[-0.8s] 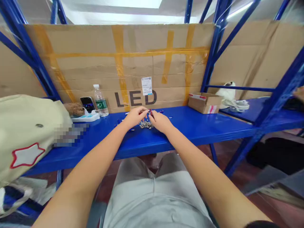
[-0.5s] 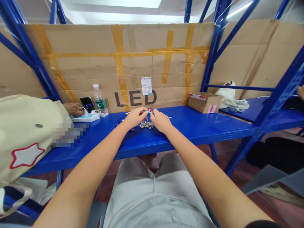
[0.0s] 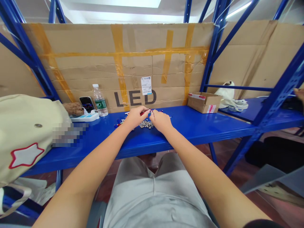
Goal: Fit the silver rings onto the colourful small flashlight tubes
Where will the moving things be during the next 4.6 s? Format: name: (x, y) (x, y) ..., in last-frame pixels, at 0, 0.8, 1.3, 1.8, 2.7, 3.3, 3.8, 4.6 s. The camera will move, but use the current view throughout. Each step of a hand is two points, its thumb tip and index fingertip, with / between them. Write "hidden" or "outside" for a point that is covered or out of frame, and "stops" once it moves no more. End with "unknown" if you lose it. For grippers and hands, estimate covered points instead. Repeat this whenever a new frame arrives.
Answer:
red flashlight tube: (147, 112) (143, 115) (142, 114) (142, 113) (142, 113) (137, 118) (133, 118) hidden
left hand: (148, 112)/(148, 113) (149, 114)/(148, 114) (146, 115)/(146, 114) (146, 113)/(146, 113) (143, 108)/(142, 117) (141, 119)/(140, 118) (135, 120)/(136, 120) (137, 115)/(134, 115)
right hand: (151, 114)/(153, 115) (156, 110)/(158, 111) (164, 109)/(165, 115) (146, 106)/(147, 117) (144, 108)/(144, 114) (148, 113)/(150, 116) (156, 118)/(158, 118) (152, 111)/(151, 113)

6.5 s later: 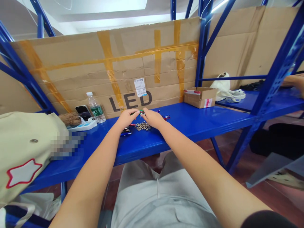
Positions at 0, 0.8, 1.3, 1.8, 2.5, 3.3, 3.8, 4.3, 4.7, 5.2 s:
green flashlight tube: (140, 111) (141, 112) (136, 114) (141, 116) (143, 113) (134, 120) (129, 118) hidden hidden hidden
left hand: (139, 112)/(140, 112) (143, 116)/(145, 114) (138, 115)/(140, 111) (142, 118)/(144, 115) (144, 112)/(144, 115) (138, 122)/(140, 122) (127, 120)/(132, 119) (132, 116)/(132, 116) (132, 117)/(130, 117) (135, 109)/(136, 109)
right hand: (141, 115)/(143, 113) (144, 110)/(143, 114) (165, 112)/(166, 112) unknown

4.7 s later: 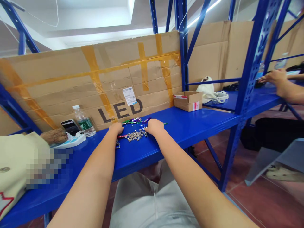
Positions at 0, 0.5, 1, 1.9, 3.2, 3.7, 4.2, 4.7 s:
dark blue flashlight tube: hidden (127, 118) (131, 122) (131, 122) (128, 128) (130, 124) (129, 124) (127, 127)
left hand: (123, 127)/(121, 127) (125, 119)/(126, 118) (129, 124)/(131, 126) (130, 123)/(132, 126) (133, 127)/(134, 126) (133, 127)/(131, 127) (131, 126)/(130, 129) (131, 129)/(131, 131)
right hand: (147, 128)/(149, 125) (135, 123)/(136, 117) (133, 123)/(134, 124) (133, 122)/(134, 126) (151, 116)/(154, 120) (132, 122)/(133, 127) unknown

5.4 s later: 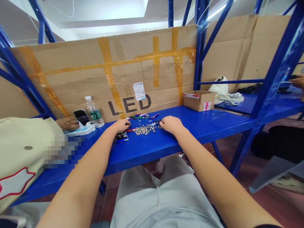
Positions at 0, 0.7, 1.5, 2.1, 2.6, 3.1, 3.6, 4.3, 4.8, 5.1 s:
red flashlight tube: hidden hidden (135, 118) (140, 120) (140, 118) (141, 123) (136, 121) stops
left hand: (128, 126)/(131, 125) (133, 119)/(131, 120) (133, 120)/(134, 118) (139, 123)/(140, 121) (139, 121)/(141, 118) (144, 124)/(145, 122) (139, 122)/(140, 118) (136, 117)/(134, 126) (135, 116)/(132, 124) (137, 116)/(136, 124)
right hand: (161, 122)/(163, 124) (157, 117)/(158, 121) (138, 121)/(139, 121) (141, 123)/(143, 124) (144, 122)/(146, 122) unknown

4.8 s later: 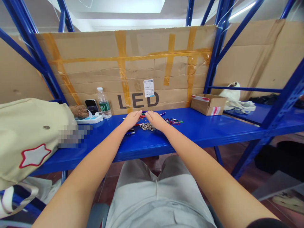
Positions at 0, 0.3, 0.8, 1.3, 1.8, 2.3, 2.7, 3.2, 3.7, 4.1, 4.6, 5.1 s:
silver flashlight tube: hidden hidden hidden hidden hidden (136, 111) (144, 114) (142, 115) (142, 119) (144, 118) (145, 118) (145, 115)
left hand: (144, 111)/(140, 118) (146, 112)/(143, 119) (146, 122)/(145, 122) (136, 121)/(138, 121) (133, 114)/(134, 114) (136, 113)/(134, 114) (143, 114)/(144, 115) (143, 116)/(145, 116) (144, 119)/(145, 118) (145, 118)/(146, 121) (145, 118)/(143, 123) (143, 114)/(141, 121)
right hand: (146, 113)/(147, 118) (148, 112)/(148, 117) (150, 120)/(152, 124) (157, 122)/(160, 125) (159, 113)/(158, 116) (156, 112)/(154, 116) (148, 116)/(147, 115) (147, 120)/(148, 120) (149, 117)/(147, 116) (146, 119)/(148, 120) (147, 117)/(150, 123) (148, 121)/(150, 122)

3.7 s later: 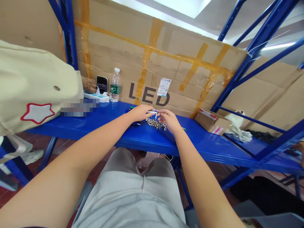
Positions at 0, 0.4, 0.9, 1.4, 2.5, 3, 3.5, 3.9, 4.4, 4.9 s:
silver flashlight tube: (152, 113) (154, 113) (155, 113) (156, 111) (157, 110) (157, 110) (158, 111) (156, 111) stops
silver key ring with cap: (157, 115) (159, 112) (160, 112) (160, 113) (162, 110) (162, 112) (162, 112) (160, 112) (161, 112) (163, 110)
left hand: (154, 113)/(154, 113) (156, 114)/(154, 117) (155, 113)/(151, 117) (156, 109)/(151, 115) (158, 111)/(157, 113) (157, 109)/(154, 114) (157, 111)/(156, 114) (156, 108)/(152, 113) (157, 111)/(155, 115) (159, 119)/(154, 122)
right hand: (160, 114)/(157, 112) (156, 114)/(157, 116) (157, 113)/(158, 120) (157, 117)/(158, 118) (162, 112)/(162, 117) (162, 113)/(162, 118) (161, 114)/(159, 118) (159, 116)/(156, 119) (161, 114)/(159, 119) (164, 110)/(164, 117)

